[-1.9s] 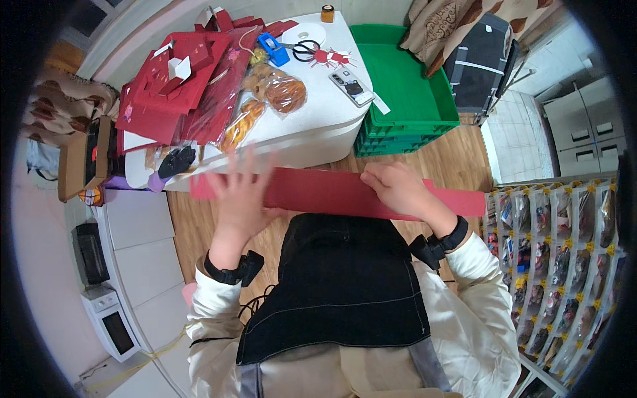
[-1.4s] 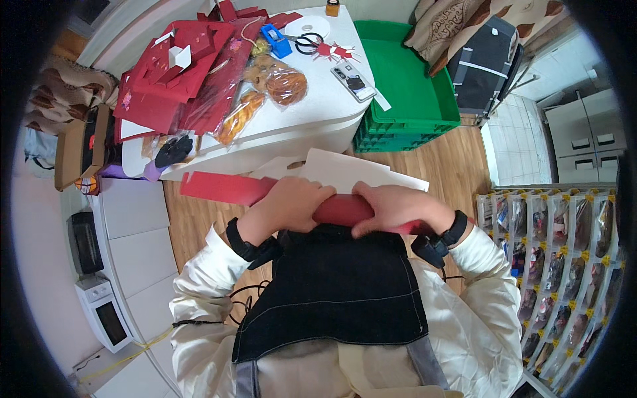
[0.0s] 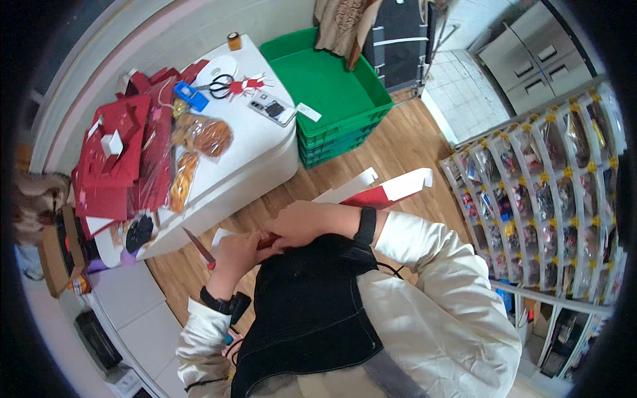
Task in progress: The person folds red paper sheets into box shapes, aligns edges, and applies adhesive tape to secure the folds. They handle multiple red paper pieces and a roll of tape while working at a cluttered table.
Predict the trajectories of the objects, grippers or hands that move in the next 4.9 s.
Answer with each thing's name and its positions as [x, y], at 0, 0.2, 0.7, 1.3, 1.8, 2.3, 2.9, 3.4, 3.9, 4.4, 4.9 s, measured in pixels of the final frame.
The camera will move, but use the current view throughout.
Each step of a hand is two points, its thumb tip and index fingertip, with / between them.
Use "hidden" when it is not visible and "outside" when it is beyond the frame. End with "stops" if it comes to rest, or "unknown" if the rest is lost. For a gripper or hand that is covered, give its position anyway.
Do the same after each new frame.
large red cardboard box blank: [271, 239] [275, 238] [283, 233] [276, 226] [272, 189] [233, 171] [267, 192] [297, 169] [321, 162] [256, 182] [236, 191]
left hand: [276, 251]/[259, 240] [275, 252]/[253, 245] [280, 244]/[257, 244] [268, 237]/[248, 242] [169, 256]/[139, 253] [146, 218]/[134, 205] [171, 247]/[157, 195] [204, 282]/[224, 211] [263, 267]/[229, 194] [197, 298]/[122, 202] [199, 247]/[92, 238]
right hand: [275, 250]/[276, 234] [278, 246]/[291, 240] [294, 237]/[301, 235] [290, 220]/[287, 214] [341, 158]/[341, 151] [364, 158]/[360, 149] [417, 157]/[400, 112] [454, 123]/[443, 93] [456, 139]/[445, 115] [422, 139]/[418, 98] [407, 135]/[406, 97]

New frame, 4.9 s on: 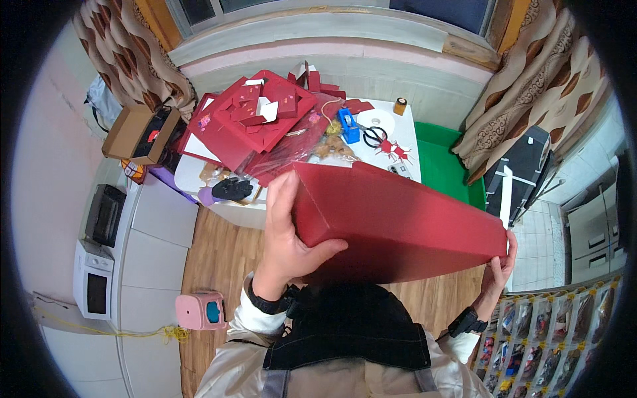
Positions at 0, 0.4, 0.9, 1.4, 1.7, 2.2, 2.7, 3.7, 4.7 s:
large red cardboard box blank: [388, 227] [386, 253] [393, 241] [385, 243] [390, 250] [393, 236] [375, 233] [374, 233] [380, 221]
left hand: [348, 244]/[285, 170] [343, 286]/[333, 254] [345, 270]/[333, 223] [332, 265]/[338, 240] [293, 263]/[290, 232] [212, 240]/[221, 206] [210, 252]/[218, 221] [223, 246]/[231, 216] [239, 206]/[253, 196]
right hand: [496, 258]/[507, 231] [471, 232]/[460, 205] [435, 242]/[449, 229] [418, 250]/[439, 234] [475, 241]/[505, 230] [499, 261]/[498, 228] [489, 240]/[493, 215] [472, 224]/[465, 225] [443, 230]/[449, 211]

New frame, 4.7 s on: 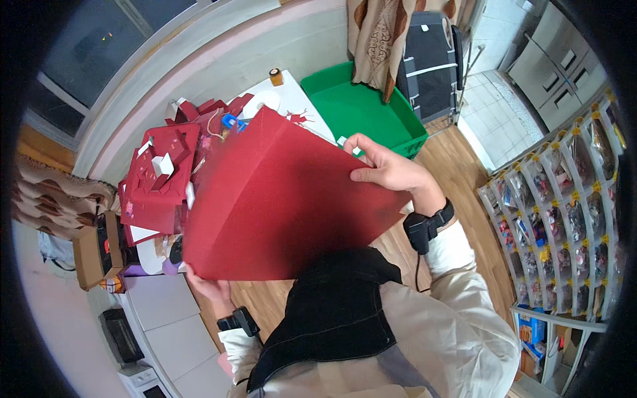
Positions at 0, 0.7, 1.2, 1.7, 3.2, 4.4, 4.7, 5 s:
large red cardboard box blank: [289, 204] [297, 252] [309, 257] [311, 260] [315, 259] [319, 250] [331, 248] [327, 240]
left hand: [182, 267]/[189, 249] [261, 263]/[256, 233] [271, 269]/[271, 262] [270, 262]/[273, 264] [299, 285]/[317, 274] [294, 278]/[299, 270] [283, 283]/[286, 277] [266, 283]/[267, 277]
right hand: [348, 177]/[343, 154] [309, 237]/[309, 230] [342, 252]/[349, 239] [317, 238]/[341, 237] [354, 246]/[354, 275] [350, 258]/[337, 250] [380, 245]/[379, 239] [371, 225]/[374, 222]

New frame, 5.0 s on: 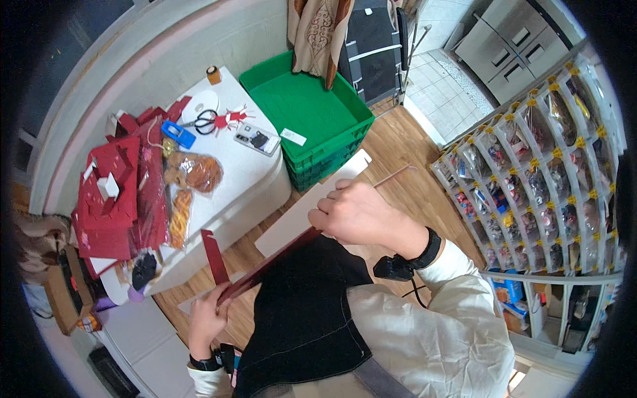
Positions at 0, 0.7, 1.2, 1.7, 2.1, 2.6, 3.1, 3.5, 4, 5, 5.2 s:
large red cardboard box blank: [284, 244] [261, 212] [257, 249] [292, 245] [288, 238] [281, 239] [266, 230] [248, 222] [265, 260] [265, 263] [261, 249]
left hand: [230, 297]/[230, 290] [227, 311]/[224, 297] [235, 279]/[212, 257] [283, 255]/[268, 233] [271, 242]/[256, 222] [264, 246]/[252, 234] [256, 241]/[250, 235] [215, 222]/[212, 214] [238, 280]/[232, 257] [253, 278]/[256, 255] [246, 263]/[239, 235]
right hand: [327, 222]/[330, 218] [308, 168]/[314, 159] [276, 214]/[279, 208] [288, 227]/[296, 224] [279, 213]/[286, 212] [265, 223]/[275, 213] [271, 232]/[268, 214] [258, 167]/[262, 162] [269, 226]/[281, 227] [280, 252]/[276, 239] [276, 230]/[276, 223]

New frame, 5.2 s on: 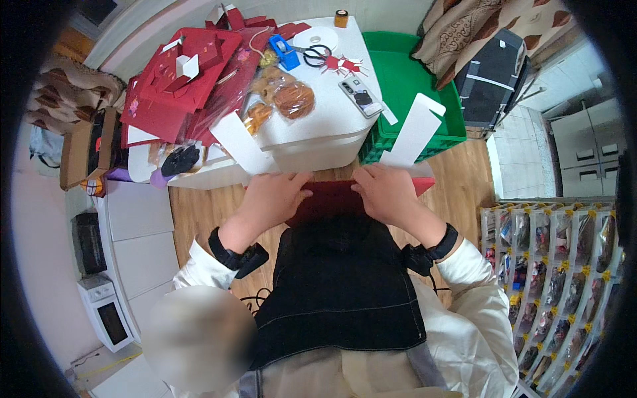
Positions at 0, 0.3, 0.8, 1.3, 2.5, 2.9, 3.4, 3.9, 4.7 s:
large red cardboard box blank: [330, 197] [342, 183] [334, 202] [340, 204] outside [337, 66] [310, 76] [322, 21] [321, 13]
left hand: [308, 202]/[315, 173] [315, 183]/[340, 144] [306, 213]/[317, 202] [316, 236]/[313, 202] unknown
right hand: [356, 187]/[360, 182] [363, 167]/[367, 164] [362, 198]/[362, 192] [361, 222]/[351, 179] unknown

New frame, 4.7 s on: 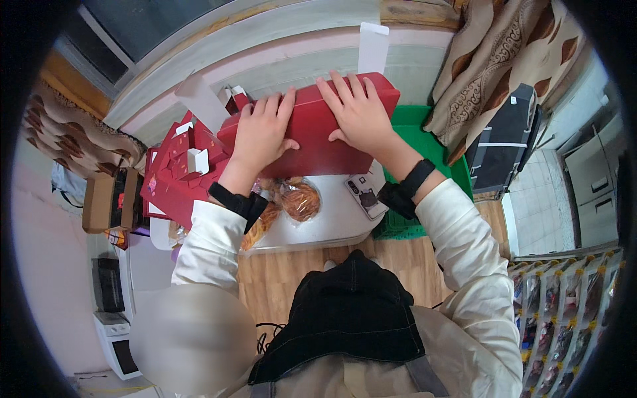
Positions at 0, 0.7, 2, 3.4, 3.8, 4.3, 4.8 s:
large red cardboard box blank: [314, 131] [295, 142] [337, 141] [327, 133] [334, 139] [328, 140] [326, 141]
left hand: [294, 147]/[291, 90] [255, 127]/[245, 107] [324, 163]/[326, 120] [314, 141]/[317, 123] [316, 128]/[314, 114] [315, 126]/[308, 112] [304, 158]/[304, 113]
right hand: [335, 135]/[320, 80] [348, 131]/[353, 104] [360, 155]/[345, 127] [339, 129]/[338, 102] [347, 131]/[355, 120] [344, 123]/[354, 116] [340, 123]/[348, 116]

